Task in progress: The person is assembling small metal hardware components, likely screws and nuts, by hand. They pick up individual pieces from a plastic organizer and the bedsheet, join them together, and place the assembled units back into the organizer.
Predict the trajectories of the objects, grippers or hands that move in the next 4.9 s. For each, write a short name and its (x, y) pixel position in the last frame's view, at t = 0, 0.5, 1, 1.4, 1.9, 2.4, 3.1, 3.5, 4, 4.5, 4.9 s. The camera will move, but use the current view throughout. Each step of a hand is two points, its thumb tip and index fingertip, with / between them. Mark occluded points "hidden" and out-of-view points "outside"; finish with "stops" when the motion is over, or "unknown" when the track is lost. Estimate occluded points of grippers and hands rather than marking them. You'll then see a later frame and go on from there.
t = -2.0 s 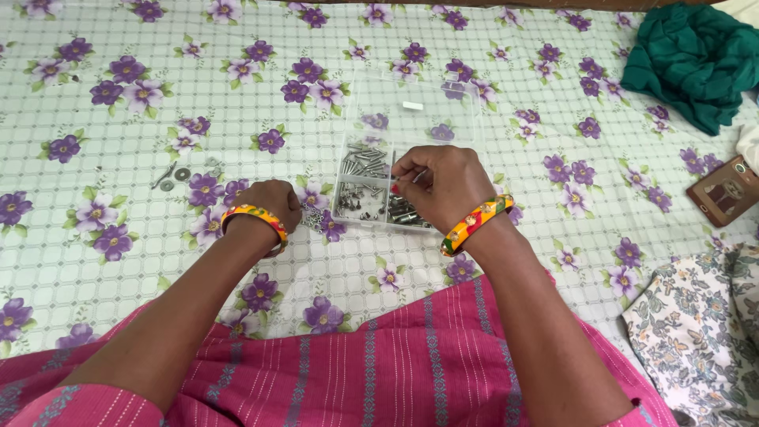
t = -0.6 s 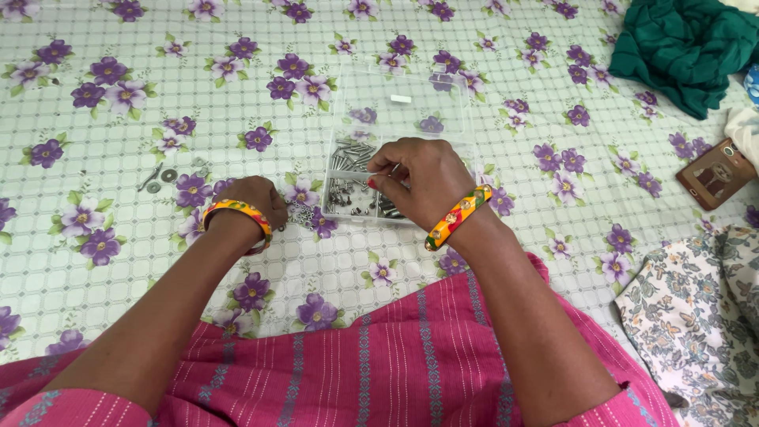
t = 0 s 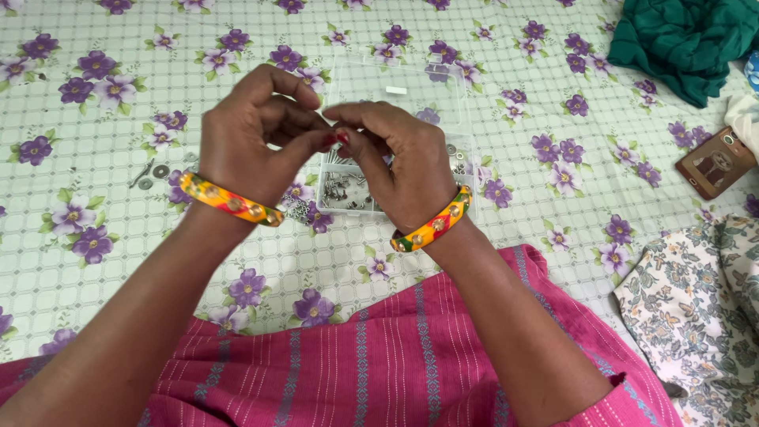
small metal screw: (333, 127) (345, 121) (345, 133) (341, 135) (340, 133) (336, 138) (339, 136) (339, 135) (470, 149) (476, 126) (453, 124)
small metal nut: (328, 129) (342, 121) (343, 133) (339, 135) (338, 133) (334, 138) (337, 136) (337, 136) hidden hidden hidden
left hand: (326, 133)/(307, 105) (333, 129)/(329, 116) (338, 138)/(335, 134) (335, 140)/(330, 137) (332, 141)/(329, 138) (331, 144)/(326, 142) (335, 144)/(330, 143) (332, 143)/(326, 141) (308, 172)/(305, 171) (277, 202)/(284, 206) (295, 216)/(303, 214)
right hand: (353, 136)/(334, 114) (356, 125)/(352, 117) (357, 135)/(351, 126) (355, 139)/(354, 132) (352, 133)/(346, 126) (342, 142)/(341, 137) (348, 137)/(345, 131) (349, 140)/(346, 134) (472, 141)/(477, 144) (481, 129)/(481, 126) (456, 130)/(460, 123)

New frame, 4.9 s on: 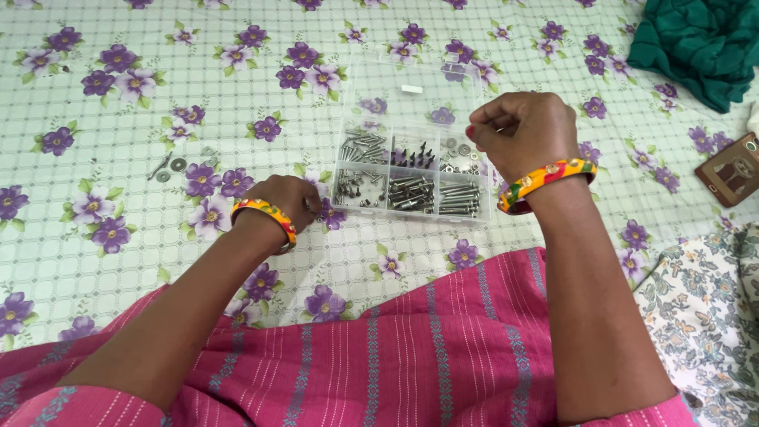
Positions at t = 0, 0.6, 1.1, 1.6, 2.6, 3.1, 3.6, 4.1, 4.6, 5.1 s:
small metal screw: (471, 123) (449, 133) (356, 137) (366, 130) (362, 130) (357, 137) (354, 140) (359, 133) (355, 135) (352, 140)
left hand: (309, 213)/(317, 211) (313, 208)/(311, 211) (355, 152)/(350, 145) (356, 140)/(355, 135) (351, 136)/(348, 133) (348, 139)/(344, 139) (350, 142)/(345, 138) (351, 143)/(348, 142) (346, 144)/(344, 143) (346, 144)/(341, 142)
right hand: (474, 130)/(478, 123) (452, 139)/(456, 131) (365, 143)/(356, 128) (377, 131)/(372, 126) (365, 135)/(365, 128) (363, 140)/(362, 133) (367, 145)/(364, 136) (366, 135)/(363, 128) (364, 138)/(363, 132) (364, 147)/(362, 138)

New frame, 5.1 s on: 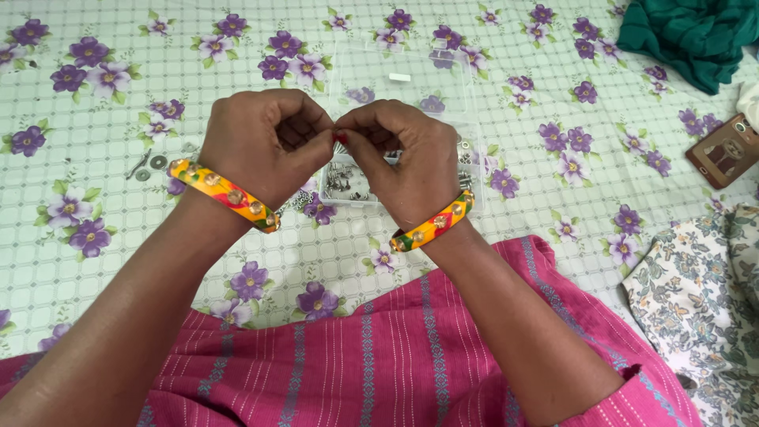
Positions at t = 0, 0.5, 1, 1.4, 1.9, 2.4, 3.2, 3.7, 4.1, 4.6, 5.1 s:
small metal screw: (336, 129) (342, 120) (463, 123) hidden hidden hidden hidden hidden hidden hidden hidden
small metal nut: (333, 129) (340, 120) (463, 123) hidden hidden hidden hidden hidden hidden hidden hidden
tiny metal fastener: hidden hidden hidden hidden hidden (310, 180) (330, 134) (327, 130) (328, 135) (328, 131) (323, 133)
left hand: (329, 134)/(324, 132) (334, 127)/(338, 123) (306, 148)/(309, 136) (254, 201)/(253, 195) (282, 218)/(271, 213) (306, 177)/(299, 178) (320, 136)/(329, 139) (313, 132)/(328, 145) (315, 135)/(325, 146) (309, 133)/(324, 145) (307, 131)/(316, 145)
right hand: (348, 137)/(347, 128) (351, 123)/(345, 111) (469, 120)/(472, 118) (469, 132)/(472, 122) (352, 193)/(350, 181) (343, 166)/(340, 151) (341, 134)/(340, 128) (340, 135)/(342, 126) (337, 142)/(339, 135) (338, 139)/(337, 127) (332, 140)/(331, 130)

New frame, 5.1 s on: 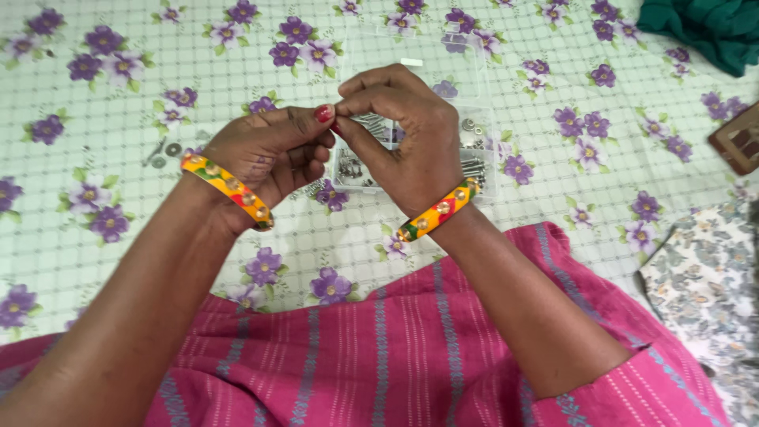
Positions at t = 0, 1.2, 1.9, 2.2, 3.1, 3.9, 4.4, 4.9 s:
left hand: (319, 111)/(328, 126) (321, 92)/(324, 123) (334, 202)/(331, 190) (337, 206)/(331, 201) (506, 74)/(511, 83) (427, 105)/(419, 104) (328, 238)/(302, 161) (316, 194)/(316, 149)
right hand: (344, 120)/(343, 109) (345, 117)/(344, 108) (449, 55)/(444, 61) (514, 30)/(505, 34) (563, 89)/(567, 98) (504, 112)/(508, 102) (349, 217)/(334, 205) (334, 226)/(325, 194)

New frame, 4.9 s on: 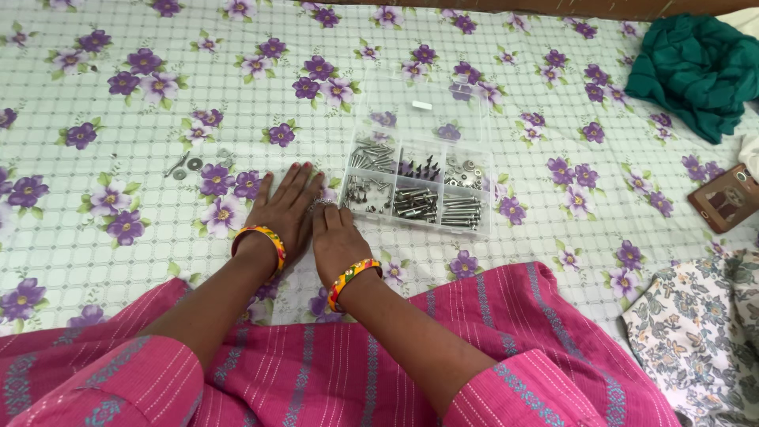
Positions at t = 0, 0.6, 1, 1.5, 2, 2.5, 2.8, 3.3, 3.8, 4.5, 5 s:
clear plastic organizer box: (420, 154) (428, 151) (438, 149) stops
tiny metal washer: hidden hidden hidden hidden hidden hidden (293, 149) (348, 151) (331, 140) (333, 129) (352, 121)
left hand: (313, 215)/(317, 173) (293, 191)/(289, 158) (279, 202)/(285, 175) (276, 204)/(278, 179) (274, 206)/(277, 179) (282, 188)/(285, 170) (287, 143)/(296, 153) (335, 150)/(345, 153) (321, 138)/(335, 147) (323, 130)/(331, 139) (338, 119)/(350, 128)
right hand: (327, 245)/(321, 215) (298, 228)/(312, 180) (290, 218)/(328, 174) (313, 218)/(312, 189) (303, 219)/(293, 202) (303, 191)/(301, 187) (305, 158)/(305, 152) (348, 152)/(354, 148) (340, 149)/(338, 141) (345, 132)/(336, 121) (365, 129)/(363, 120)

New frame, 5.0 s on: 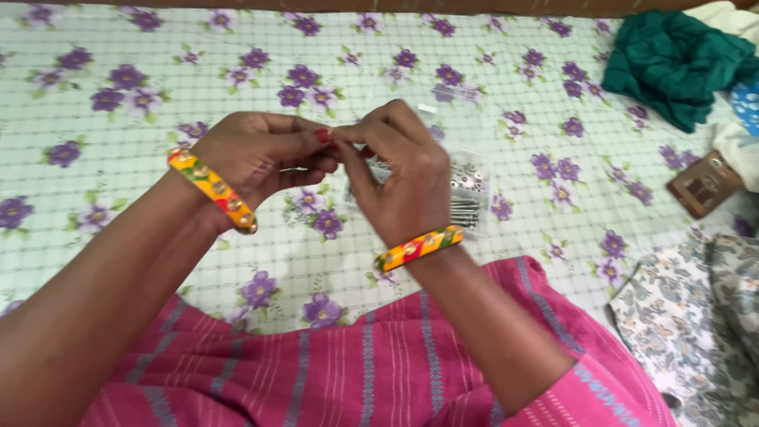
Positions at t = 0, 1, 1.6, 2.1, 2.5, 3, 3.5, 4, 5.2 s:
left hand: (319, 132)/(332, 141) (314, 133)/(326, 144) (313, 123)/(326, 142) (310, 131)/(322, 143) (312, 134)/(322, 142) (312, 134)/(323, 139) (311, 135)/(325, 141) (318, 126)/(327, 132) (317, 152)/(320, 148)
right hand: (345, 142)/(343, 133) (340, 140)/(334, 128) (339, 136)/(335, 122) (340, 140)/(334, 121) (340, 141)/(332, 124) (335, 136)/(332, 126) (335, 139)/(324, 128) (343, 124)/(338, 116) (334, 150)/(329, 141)

